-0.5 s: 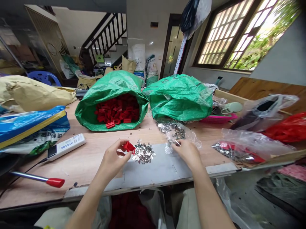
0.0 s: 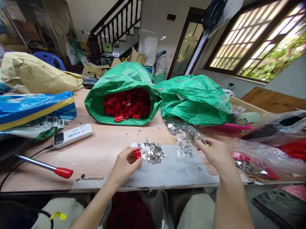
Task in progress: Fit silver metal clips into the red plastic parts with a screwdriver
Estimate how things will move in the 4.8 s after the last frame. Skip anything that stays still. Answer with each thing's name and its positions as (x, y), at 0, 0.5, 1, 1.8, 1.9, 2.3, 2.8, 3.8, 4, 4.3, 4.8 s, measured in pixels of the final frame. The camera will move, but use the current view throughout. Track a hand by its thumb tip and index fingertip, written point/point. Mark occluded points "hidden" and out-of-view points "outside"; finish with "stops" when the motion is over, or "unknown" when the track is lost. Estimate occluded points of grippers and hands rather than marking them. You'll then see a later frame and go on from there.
red plastic part: (137, 154) (138, 155) (138, 155) (135, 151) (135, 154) (135, 155) (135, 158) (139, 170) (143, 154) (139, 154) (131, 149)
small yellow-handled screwdriver: (205, 142) (170, 130) (176, 137) (163, 140) (156, 142) (146, 148) (144, 147) (144, 157) (147, 144) (160, 146) (148, 155)
left hand: (141, 158)/(142, 149) (143, 160)/(143, 151) (143, 157)/(142, 150) (134, 147)/(134, 143) (134, 147)/(135, 147) (133, 145)/(135, 150) (136, 147)/(135, 152) (141, 161)/(145, 159) (147, 174)/(145, 146) (142, 159)/(142, 150) (134, 150)/(131, 147)
right hand: (195, 141)/(196, 147) (170, 132)/(169, 134) (173, 140)/(172, 140) (153, 139)/(155, 140) (145, 144)/(147, 139) (137, 147)/(136, 144) (137, 150)/(138, 148) (140, 166)/(141, 162) (143, 154)/(143, 151) (150, 146)/(150, 145) (144, 156)/(144, 159)

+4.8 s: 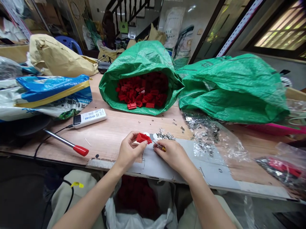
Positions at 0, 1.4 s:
red plastic part: (143, 139) (151, 148)
small yellow-handled screwdriver: (161, 147) (172, 147)
left hand: (147, 140)/(144, 136) (155, 154)/(153, 147)
right hand: (157, 147)/(156, 151) (163, 147)/(160, 146)

